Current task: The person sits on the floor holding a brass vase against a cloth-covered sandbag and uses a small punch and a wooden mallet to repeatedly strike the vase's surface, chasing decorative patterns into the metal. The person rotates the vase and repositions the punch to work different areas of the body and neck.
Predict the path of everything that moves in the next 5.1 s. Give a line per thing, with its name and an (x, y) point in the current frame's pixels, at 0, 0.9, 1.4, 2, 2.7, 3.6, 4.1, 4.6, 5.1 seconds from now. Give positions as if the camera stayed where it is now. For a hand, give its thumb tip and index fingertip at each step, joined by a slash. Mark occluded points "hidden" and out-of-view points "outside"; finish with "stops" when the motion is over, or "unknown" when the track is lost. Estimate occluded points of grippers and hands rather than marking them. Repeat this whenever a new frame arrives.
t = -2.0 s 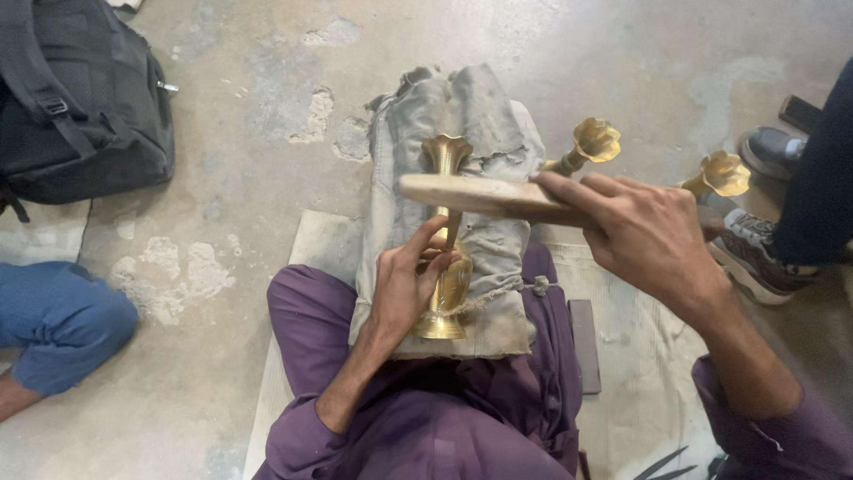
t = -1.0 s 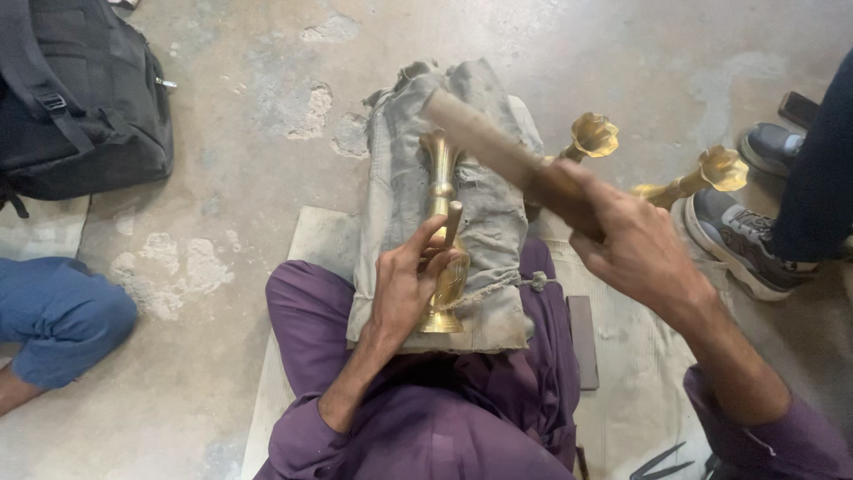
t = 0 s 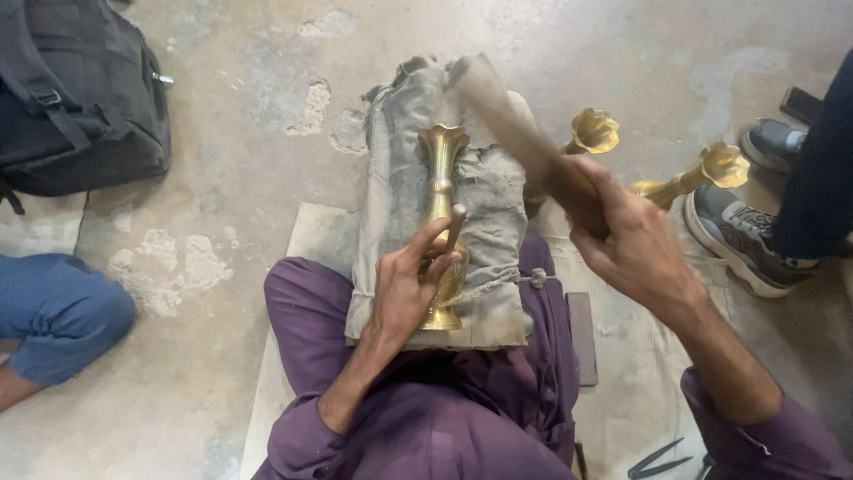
wooden mallet stick: (536, 155) (555, 223) (562, 229) (604, 266) (573, 175) (541, 215) (539, 211) (538, 223) (536, 224)
small metal punch: (453, 231) (456, 246) (456, 247) (431, 216) (456, 223) (465, 232) stops
left hand: (456, 257)/(445, 215) (457, 263)/(452, 225) (461, 268)/(452, 231) (440, 242)/(429, 200) (448, 250)/(453, 206) (458, 259)/(463, 214) (461, 257)/(470, 214) (458, 262)/(468, 218) (458, 266)/(468, 220)
right hand: (583, 225)/(562, 166) (575, 232)/(546, 199) (582, 248)/(564, 203) (514, 300)/(533, 279) (552, 251)/(572, 229) (578, 244)/(583, 206) (577, 243)/(586, 209) (580, 255)/(587, 217) (580, 259)/(583, 224)

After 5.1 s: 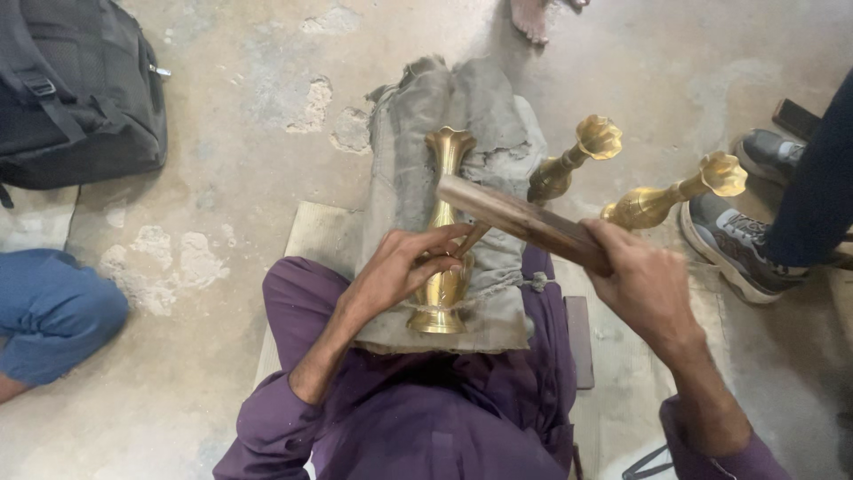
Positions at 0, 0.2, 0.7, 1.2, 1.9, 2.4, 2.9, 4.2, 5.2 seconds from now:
wooden mallet stick: (537, 228) (560, 233) (592, 232) (590, 234) (546, 232) (558, 235) (550, 179) (547, 185) (576, 213)
small metal punch: (471, 240) (471, 241) (472, 251) (468, 254) (439, 221) (452, 224) (452, 229) stops
left hand: (460, 268)/(471, 223) (460, 268)/(470, 224) (457, 274)/(471, 234) (455, 277)/(467, 240) (451, 246)/(438, 207) (453, 253)/(449, 207) (454, 253)/(449, 212) (455, 259)/(444, 217) (454, 258)/(446, 220)
right hand: (580, 263)/(584, 229) (570, 263)/(584, 226) (577, 265)/(595, 240) (577, 272)/(590, 243) (567, 274)/(575, 223) (583, 264)/(564, 209) (594, 231)/(575, 166) (590, 213)/(568, 163) (600, 225)/(570, 184)

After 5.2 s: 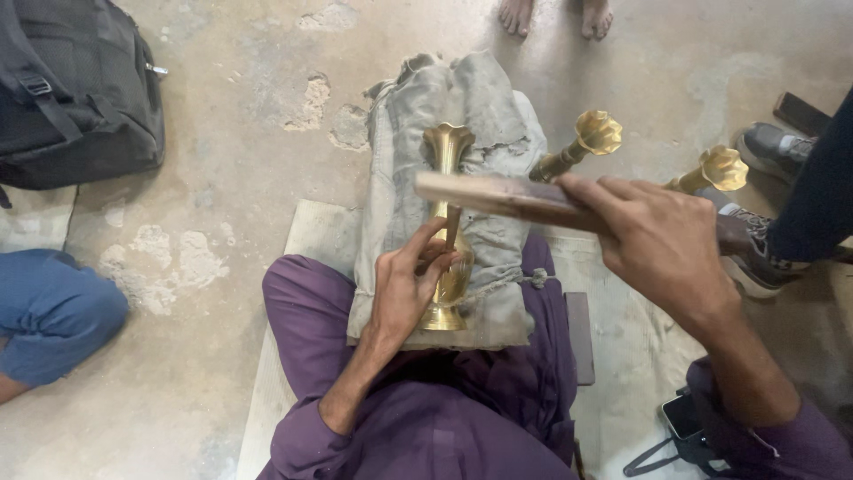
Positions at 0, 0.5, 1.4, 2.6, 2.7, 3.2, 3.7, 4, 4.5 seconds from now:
wooden mallet stick: (576, 209) (584, 218) (567, 206) (453, 301) (447, 296) (424, 343) (422, 358) (431, 341) (530, 321)
small metal punch: (450, 231) (451, 239) (452, 243) (354, 259) (365, 254) (365, 251) (362, 260) (371, 259) (387, 229)
left hand: (454, 255)/(445, 217) (454, 261)/(446, 226) (457, 267)/(446, 229) (377, 266)/(345, 249) (394, 260)/(363, 243) (390, 248)/(355, 235) (387, 258)/(353, 245) (399, 261)/(367, 246) (404, 244)/(385, 214)
right hand: (600, 221)/(570, 180) (607, 228)/(578, 192) (609, 239)/(591, 193) (464, 331)/(477, 302) (465, 327)/(476, 296) (468, 350)/(454, 318) (469, 357)/(453, 330) (470, 356)/(465, 320) (499, 332)/(513, 317)

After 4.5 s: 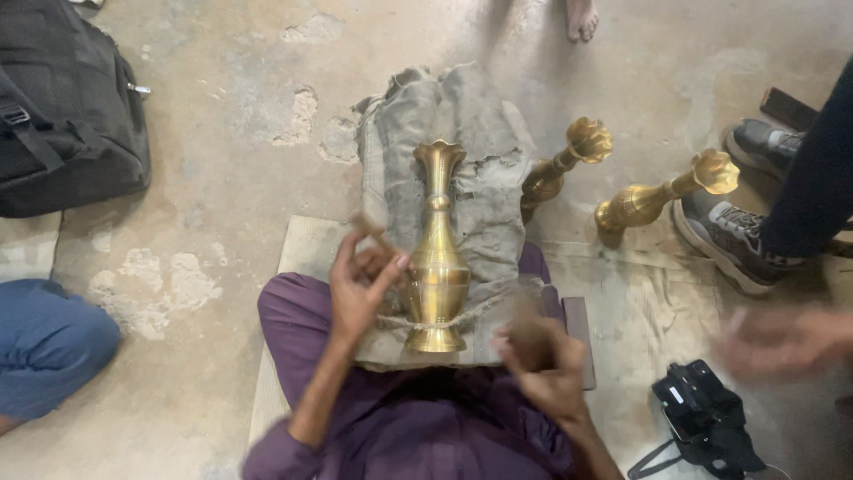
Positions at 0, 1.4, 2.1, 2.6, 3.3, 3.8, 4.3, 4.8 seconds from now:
wooden mallet stick: (529, 331) (570, 345) (551, 370) (568, 374) (576, 362) (643, 369) (643, 351) (653, 322)
small metal punch: (381, 244) (499, 296) (491, 309) (491, 308) (492, 292) (494, 291) (495, 282) (492, 262)
left hand: (399, 258)/(379, 228) (467, 301)/(506, 289) (461, 308)/(499, 302) (461, 307)/(497, 302) (462, 295)/(496, 284) (461, 296)/(496, 282) (462, 289)/(497, 273) (462, 279)/(494, 256)
right hand: (499, 343)/(512, 327) (524, 369)/(542, 366) (547, 400)/(570, 375) (556, 398)/(585, 380) (568, 397)/(594, 373) (581, 379)/(609, 353) (583, 369)/(606, 344) (584, 358)/(611, 321)

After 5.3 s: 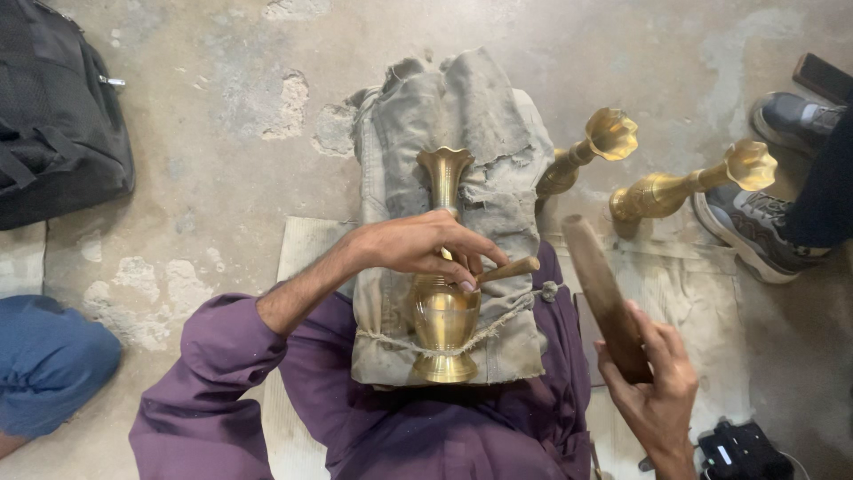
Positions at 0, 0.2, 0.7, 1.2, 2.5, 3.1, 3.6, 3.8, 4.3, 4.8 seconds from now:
wooden mallet stick: (609, 307) (623, 325) (592, 301) (596, 288) (633, 210) (611, 190) (597, 177) (599, 186) (595, 177) (588, 167)
small metal punch: (505, 271) (502, 275) (501, 268) (498, 261) (466, 235) (470, 237) (468, 233) (464, 232) stops
left hand: (472, 286)/(510, 259) (471, 288)/(507, 263) (470, 285)/(505, 256) (467, 282)/(500, 251) (457, 270)/(466, 224) (459, 270)/(469, 225) (458, 268)/(466, 224) (457, 268)/(462, 223) stops
right hand: (600, 353)/(633, 307) (612, 351)/(636, 302) (612, 336)/(623, 288) (621, 320)/(623, 273) (629, 264)/(657, 198) (628, 249)/(638, 180) (616, 240)/(625, 169) (621, 238)/(616, 169) (611, 223)/(608, 149) (610, 216)/(610, 146)

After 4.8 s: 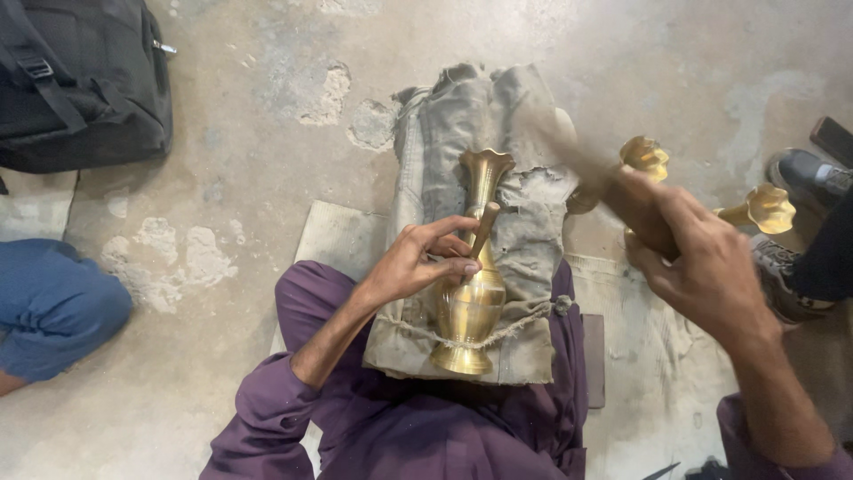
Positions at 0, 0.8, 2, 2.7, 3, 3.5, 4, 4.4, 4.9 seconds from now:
wooden mallet stick: (616, 191) (609, 184) (594, 197) (597, 205) (633, 234) (616, 229) (593, 210) (618, 237) (616, 236)
small metal punch: (481, 236) (475, 240) (460, 244) (452, 246) (455, 255) (457, 257) (450, 254) (457, 259) (458, 260)
left hand: (474, 270)/(479, 227) (469, 269)/(473, 229) (462, 276)/(460, 232) (459, 273)/(456, 234) (459, 275)/(460, 238) (461, 281)/(460, 237) (458, 280)/(454, 248) (459, 281)/(458, 241) (460, 285)/(460, 242)
right hand: (631, 240)/(640, 173) (625, 240)/(635, 179) (630, 229)/(607, 171) (631, 245)/(617, 175) (631, 245)/(588, 210) (619, 234)/(576, 203) (623, 238)/(613, 177) (623, 242)/(582, 212) (622, 239)/(583, 212)

